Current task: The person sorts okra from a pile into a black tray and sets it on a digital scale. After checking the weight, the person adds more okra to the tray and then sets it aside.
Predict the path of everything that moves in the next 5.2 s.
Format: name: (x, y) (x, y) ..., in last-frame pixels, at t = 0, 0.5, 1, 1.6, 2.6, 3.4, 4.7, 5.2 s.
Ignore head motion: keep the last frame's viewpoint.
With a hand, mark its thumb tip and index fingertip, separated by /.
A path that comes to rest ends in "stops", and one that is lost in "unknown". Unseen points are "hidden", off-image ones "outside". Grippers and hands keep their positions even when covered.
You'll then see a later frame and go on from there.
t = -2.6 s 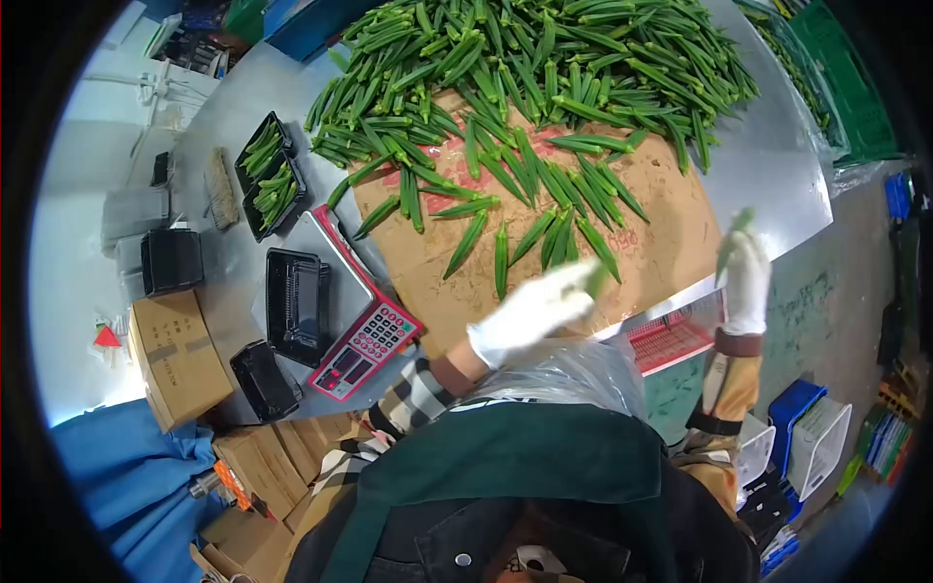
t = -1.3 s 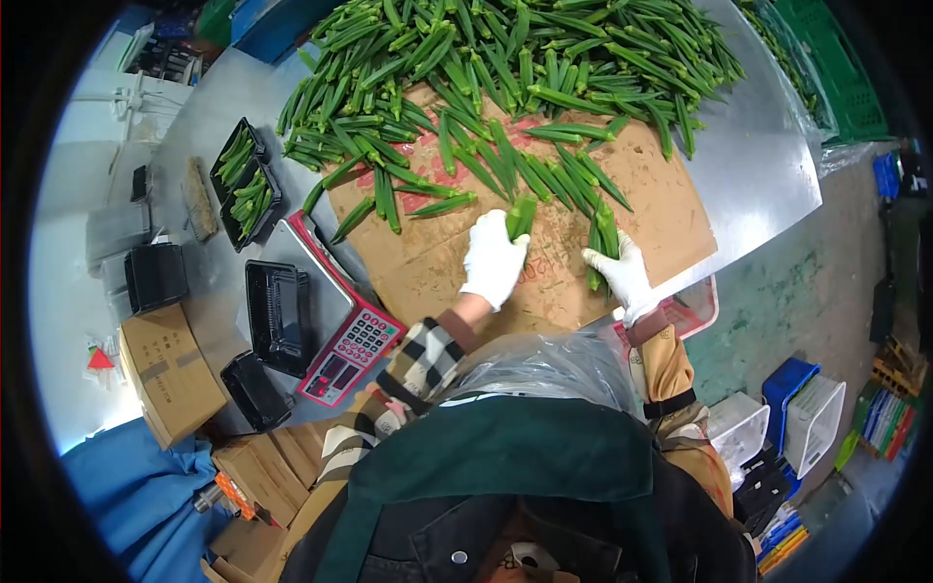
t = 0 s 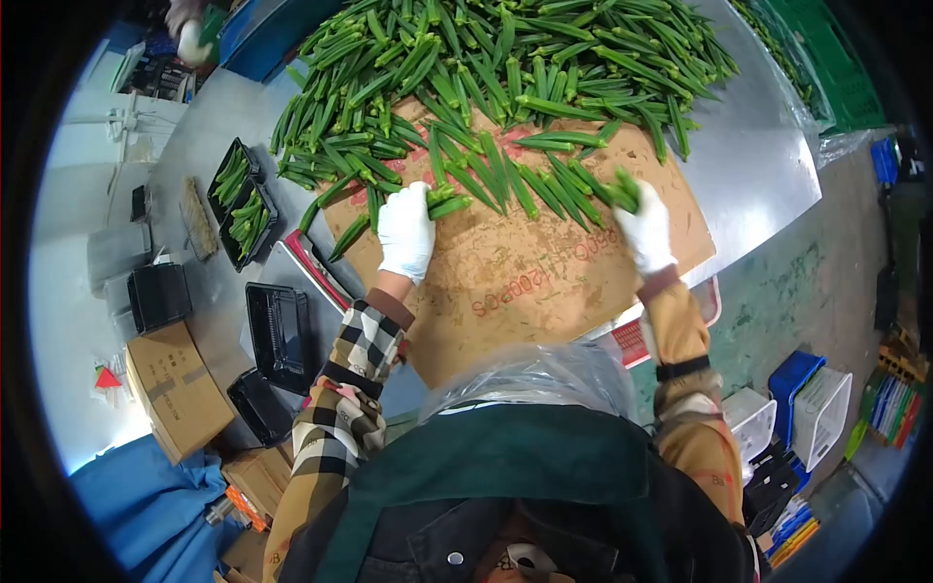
black plastic tray: (280, 335) (280, 335) (280, 335) (280, 335) (280, 335) (280, 335) (310, 309) (237, 227)
bunch of okra: (437, 197) (420, 189) (432, 199) (508, 274) (460, 276) (277, 324) (321, 302) (237, 227)
green okra pod: hidden hidden hidden hidden hidden (478, 266) (371, 315) hidden
left hand: (421, 211)/(425, 191) (398, 186)/(406, 174) (450, 199)/(449, 183) (482, 278)/(505, 257) (374, 301)/(441, 263) (206, 378)/(227, 318) (281, 378)/(279, 370) (275, 391)/(277, 379)
right hand: (618, 205)/(626, 184) (580, 190)/(584, 172) (579, 207)/(590, 172) (554, 276)/(540, 250) (448, 329)/(446, 277) (491, 293)/(486, 283) (383, 332)/(379, 308) (375, 323)/(357, 300)

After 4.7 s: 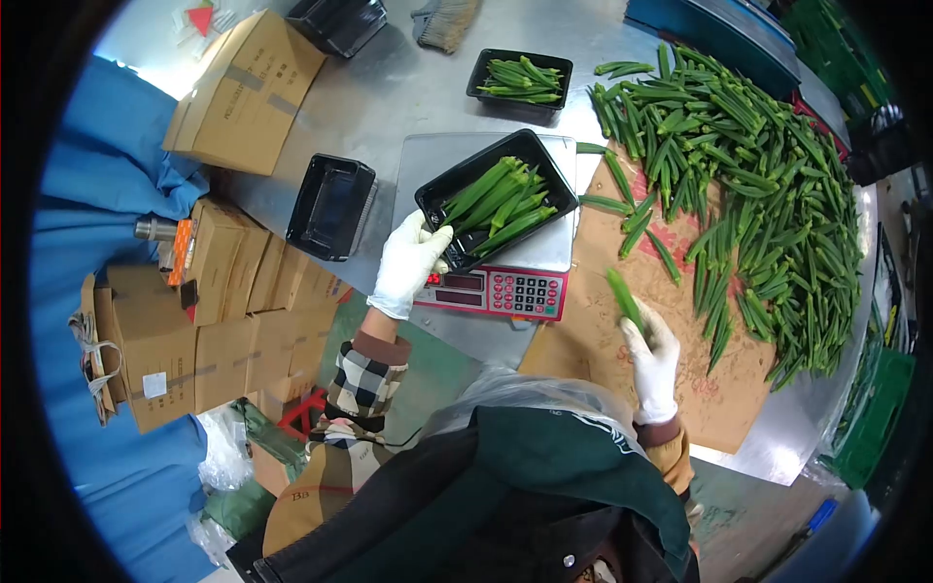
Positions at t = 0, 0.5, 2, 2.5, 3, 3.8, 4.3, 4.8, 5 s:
black plastic tray: (496, 200) (514, 70) (514, 70) (514, 70) (514, 70) hidden hidden hidden hidden
black plastic tray: (331, 207) (331, 207) (331, 203) (300, 167) (468, 193) (470, 210) stops
bunch of okra: (496, 201) (514, 71) (514, 71) (514, 71) (514, 71) hidden hidden hidden hidden
bunch of okra: hidden hidden hidden hidden hidden (716, 265) (728, 237) (716, 265) (706, 234)
left hand: (450, 230)/(443, 217) (427, 231)/(428, 220) (350, 197)/(337, 188) (313, 196)/(309, 193) (598, 260)/(608, 228) (714, 266)/(721, 261) (723, 245)/(734, 235) (709, 253)/(722, 250) (708, 250)/(705, 224)
right hand: (627, 322)/(632, 301) (610, 303)/(619, 274) (614, 361)/(621, 347) (631, 369)/(636, 354) (725, 353)/(738, 345) (723, 318)/(742, 313) (750, 328)/(765, 319) (728, 327)/(747, 318) (759, 359)/(777, 354)

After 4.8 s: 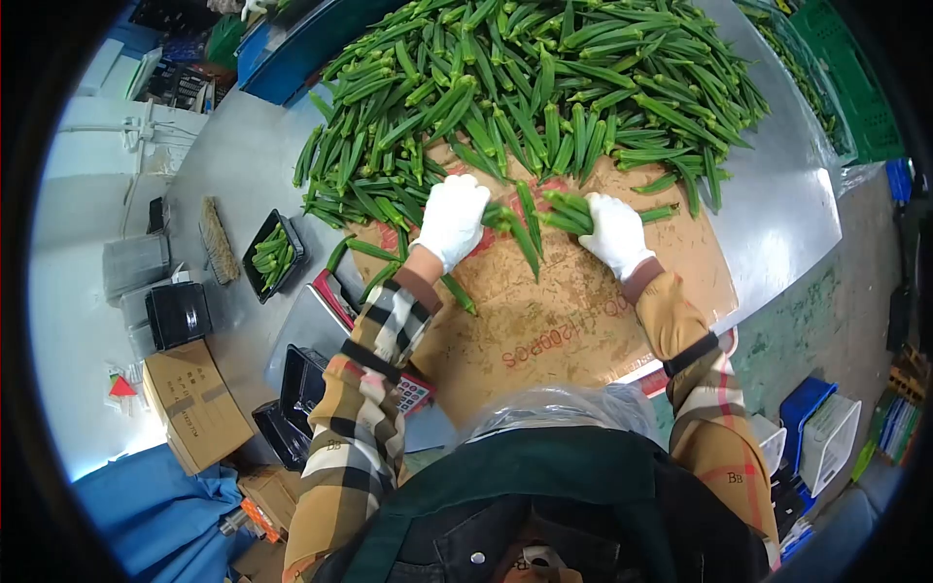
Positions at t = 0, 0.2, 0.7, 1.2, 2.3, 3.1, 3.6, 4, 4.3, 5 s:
bunch of okra: (494, 216) (434, 227) (480, 293) (468, 347) (438, 350) (477, 335) (490, 351) (420, 375) (277, 412) (297, 419)
green okra pod: hidden hidden hidden hidden hidden hidden (478, 330) (525, 328) (539, 323) (443, 394)
left hand: (476, 216)/(481, 200) (449, 237)/(427, 219) (500, 299)/(491, 283) (484, 355)/(490, 346) (439, 358)/(451, 326) (447, 345)/(466, 310) (463, 340)/(495, 322) (367, 389)/(417, 325) (268, 435)/(256, 387) (413, 404)/(415, 376)
right hand: (582, 234)/(592, 204) (650, 221)/(665, 193) (595, 282)/(588, 272) (725, 353)/(740, 331) (683, 353)/(692, 322) (504, 357)/(497, 308) (504, 362)/(498, 329) (541, 346)/(531, 320) (551, 337)/(541, 320) (476, 402)/(463, 382)

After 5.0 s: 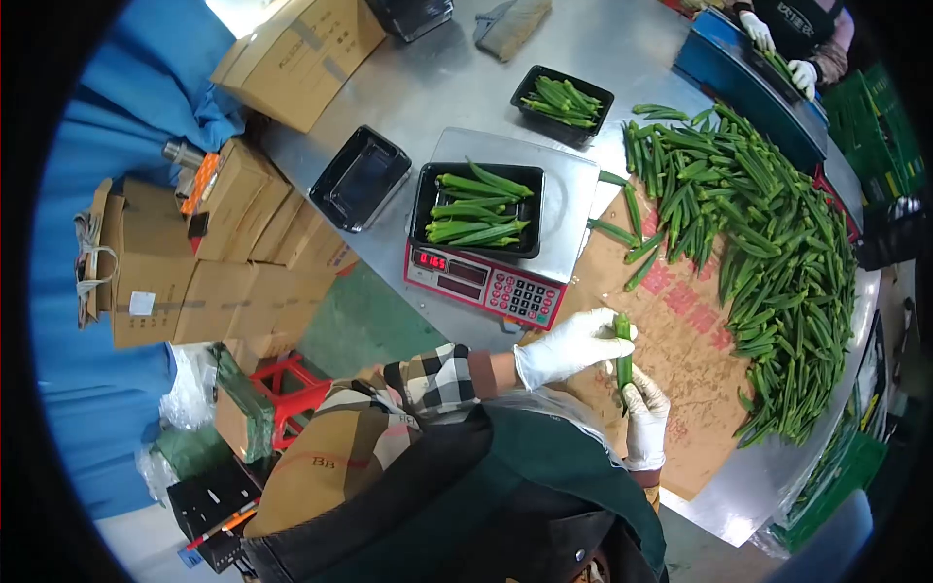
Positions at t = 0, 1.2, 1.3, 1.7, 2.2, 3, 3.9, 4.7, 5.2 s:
black plastic tray: (477, 210) (510, 173) (540, 138) (561, 94) stops
black plastic tray: (360, 178) (360, 178) (360, 178) (360, 178) (361, 178) (513, 196) (517, 205) stops
bunch of okra: (478, 208) (512, 172) (541, 137) (563, 92) stops
left hand: (627, 347)/(634, 331) (451, 171)/(455, 175) (482, 133)/(486, 138) (517, 89)/(510, 90) (386, 191)/(376, 173) (498, 247)/(514, 228) (766, 373)/(793, 346) (611, 392)/(659, 379) (602, 377)/(634, 348)
right hand: (625, 388)/(626, 366) (630, 367)/(624, 357) (631, 365)/(626, 356) (639, 372)/(635, 362) (622, 367)/(619, 353) (677, 395)/(678, 381) (783, 387)/(783, 395) (690, 444)/(719, 430) (641, 376)/(659, 351)

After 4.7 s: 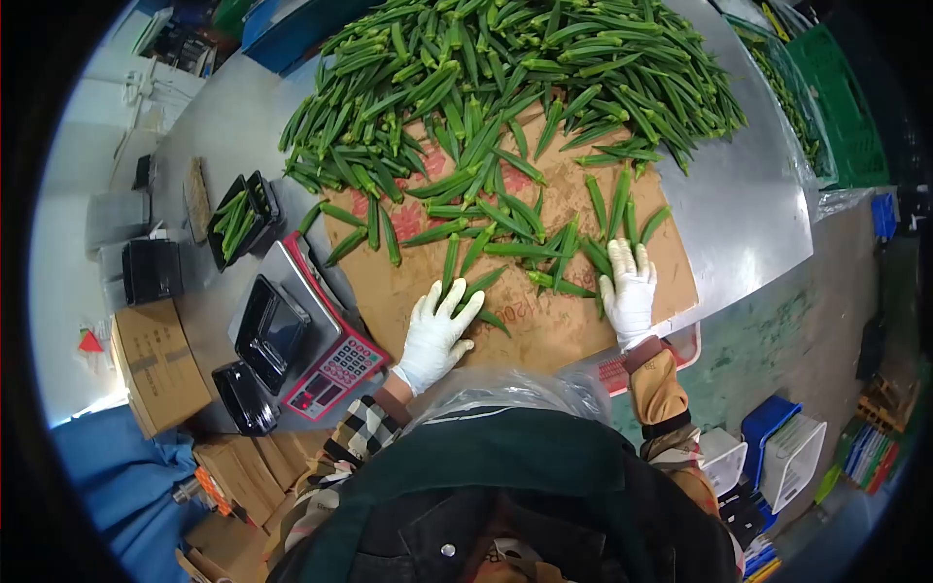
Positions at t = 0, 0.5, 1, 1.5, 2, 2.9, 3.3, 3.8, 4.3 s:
bunch of okra: hidden hidden hidden hidden (468, 327) (493, 269) (497, 271) (466, 304) (476, 318)
left hand: (468, 344)/(480, 294) (444, 345)/(430, 303) (438, 340)/(427, 307) (468, 331)/(460, 327) (463, 315)/(481, 310) (505, 287)/(491, 276) (515, 289)/(509, 273) (464, 321)/(459, 298) (494, 336)/(496, 321)
right hand: (609, 281)/(614, 241) (478, 302)/(463, 270) (532, 312)/(525, 282) (570, 322)/(572, 314) (601, 273)/(613, 243) (612, 315)/(626, 293) (629, 281)/(656, 262) (595, 277)/(616, 255) (567, 331)/(554, 306)

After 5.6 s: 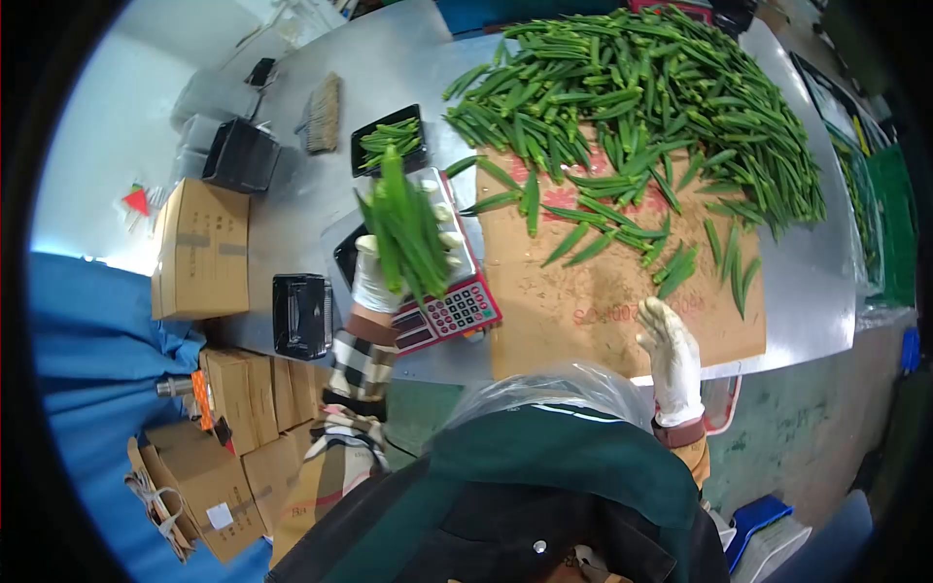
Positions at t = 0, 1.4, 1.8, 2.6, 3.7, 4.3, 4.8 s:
black plastic tray: (354, 259) (410, 245) (428, 261) (465, 256) (380, 135) stops
black plastic tray: (302, 315) (302, 315) (302, 315) (302, 315) (302, 315) (282, 300) (402, 248)
bunch of okra: (405, 230) (409, 249) (427, 261) (462, 260) (380, 136) stops
left hand: (360, 242)/(428, 190) (367, 282)/(368, 282) (378, 281)/(382, 278) (407, 279)/(416, 276) (307, 229)/(290, 225) (277, 308)/(276, 306) (416, 271)/(407, 244)
right hand: (671, 319)/(653, 303) (649, 316)/(641, 314) (633, 295)/(633, 290) (480, 282)/(465, 243) (597, 315)/(595, 295) (606, 323)/(605, 305) (739, 281)/(751, 272)

